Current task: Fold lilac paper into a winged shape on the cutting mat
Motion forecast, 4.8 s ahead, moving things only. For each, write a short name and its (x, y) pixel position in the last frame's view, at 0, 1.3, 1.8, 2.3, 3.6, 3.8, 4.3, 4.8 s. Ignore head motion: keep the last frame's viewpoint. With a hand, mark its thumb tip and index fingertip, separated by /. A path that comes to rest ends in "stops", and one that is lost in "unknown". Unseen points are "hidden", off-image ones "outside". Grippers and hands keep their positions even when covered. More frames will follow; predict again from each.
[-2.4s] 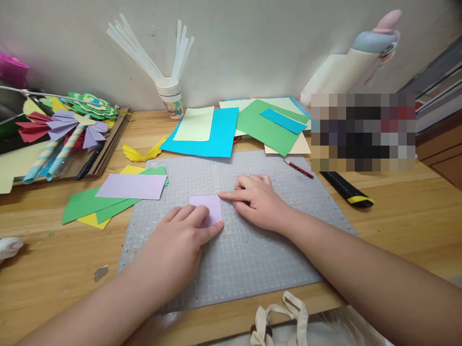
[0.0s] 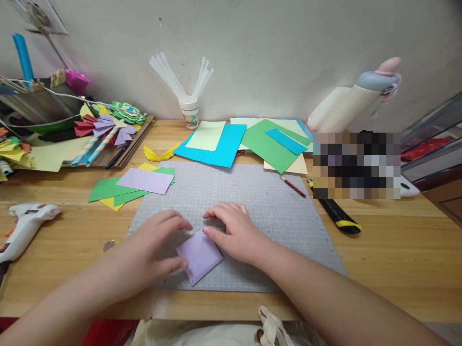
folded lilac paper: (199, 257) (221, 198) (220, 194) (220, 192) (224, 209) (223, 209) (218, 214) (220, 213)
left hand: (187, 251)/(191, 229) (201, 199)/(198, 212) (200, 193)/(197, 208) (197, 194)/(198, 204) (212, 216)/(222, 217) (212, 217)/(220, 217) (207, 214)/(212, 199) (206, 219)/(206, 211)
right hand: (204, 230)/(205, 223) (240, 184)/(238, 193) (241, 193)/(236, 194) (246, 189)/(235, 194) (230, 210)/(233, 187) (227, 213)/(225, 193) (224, 218)/(214, 200) (235, 205)/(226, 204)

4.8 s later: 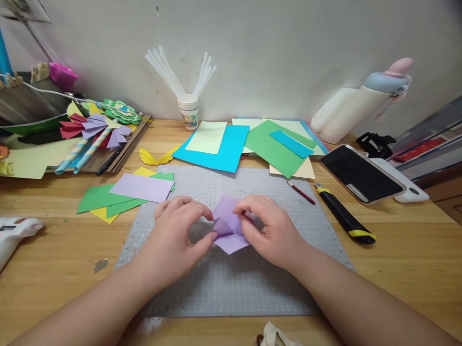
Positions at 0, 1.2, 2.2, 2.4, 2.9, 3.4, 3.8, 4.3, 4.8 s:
folded lilac paper: (229, 226) (221, 230) (222, 233) stops
left hand: (213, 232)/(212, 223) (206, 229)/(203, 232) (215, 233)/(220, 217) (211, 226)/(214, 210) (208, 221)/(212, 202) stops
right hand: (245, 218)/(236, 217) (227, 242)/(223, 216) (227, 240)/(218, 228) (226, 242)/(219, 230) (228, 239)/(220, 225) (229, 240)/(220, 231) (227, 242)/(217, 229) (229, 239)/(220, 225) (224, 245)/(218, 230)

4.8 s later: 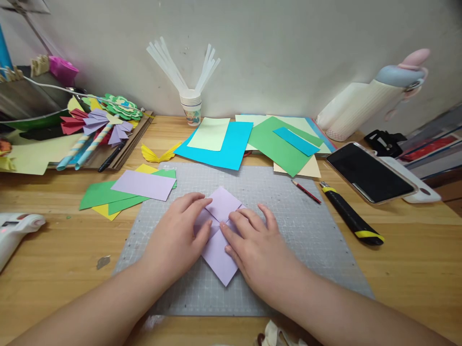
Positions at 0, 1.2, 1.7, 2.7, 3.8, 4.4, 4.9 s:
left hand: (207, 220)/(212, 203) (216, 233)/(223, 233) (214, 232)/(223, 235) (210, 234)/(224, 236) (211, 238)/(224, 236) (179, 255)/(209, 252) (200, 241)/(211, 240)
right hand: (226, 244)/(220, 228) (239, 244)/(225, 233) (235, 247)/(224, 232) (252, 246)/(247, 253) (232, 240)/(219, 229) (232, 240)/(219, 228) (228, 243)/(218, 228)

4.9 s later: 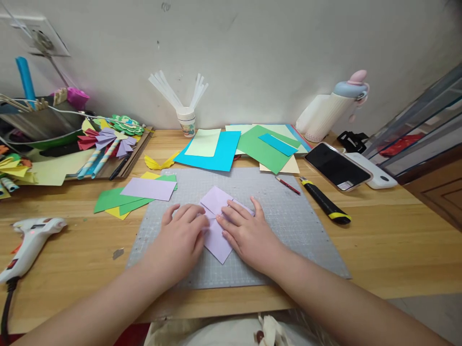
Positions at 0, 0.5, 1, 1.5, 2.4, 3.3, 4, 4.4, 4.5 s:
folded lilac paper: (217, 222) (217, 221) (216, 222) (216, 220) (219, 226) (230, 206) (213, 209) stops
left hand: (200, 229)/(209, 229) (210, 221)/(217, 212) (197, 210)/(202, 204) (191, 203)/(195, 192) (200, 210)/(209, 204) (188, 198)/(190, 187) (190, 198)/(193, 189) (188, 195)/(191, 188) (188, 194)/(191, 188)
right hand: (223, 230)/(215, 219) (225, 230)/(217, 219) (225, 230)/(217, 219) (228, 219)/(217, 212) (229, 200)/(222, 187) (244, 190)/(240, 171) (238, 193)/(233, 183) (237, 193)/(231, 187) (238, 193)/(231, 187)

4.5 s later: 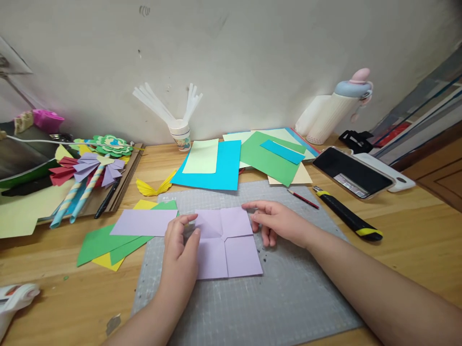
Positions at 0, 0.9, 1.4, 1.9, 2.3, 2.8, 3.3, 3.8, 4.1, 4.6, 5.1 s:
left hand: (195, 228)/(197, 218) (191, 221)/(197, 215) (190, 221)/(198, 216) (165, 226)/(175, 216) (208, 247)/(213, 238) (212, 258)/(220, 243) (211, 260)/(222, 242) (205, 261)/(221, 240) stops
right hand: (251, 216)/(241, 208) (251, 218)/(241, 210) (250, 217)/(240, 209) (251, 218)/(241, 210) (251, 220)/(242, 212) (249, 227)/(239, 216) (250, 252)/(232, 239) (241, 261)/(227, 240) (230, 257)/(220, 239) (254, 243)/(248, 241) (234, 237)/(215, 225)

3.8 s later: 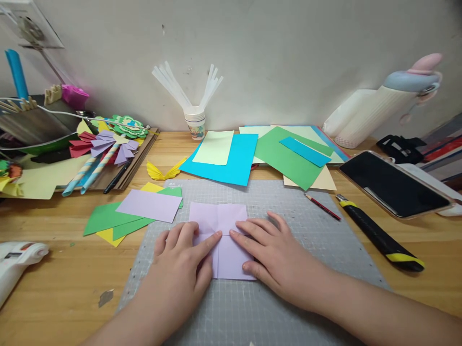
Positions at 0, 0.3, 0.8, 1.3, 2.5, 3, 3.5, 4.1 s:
folded lilac paper: (219, 237) (220, 237) (219, 237) (219, 238) (220, 236) (218, 246) (218, 252) (227, 237)
left hand: (202, 253)/(221, 235) (204, 253)/(221, 234) (204, 256)/(221, 236) (204, 256)/(221, 236) (212, 254)/(222, 236) (190, 263)/(196, 236) (212, 312)/(226, 309) (209, 207)/(207, 197)
right hand: (240, 261)/(228, 236) (228, 255)/(221, 234) (258, 245)/(251, 241) (236, 234)/(217, 219) (228, 224)/(218, 201) (235, 219)/(234, 208) (254, 240)/(242, 223) (278, 205)/(264, 202)

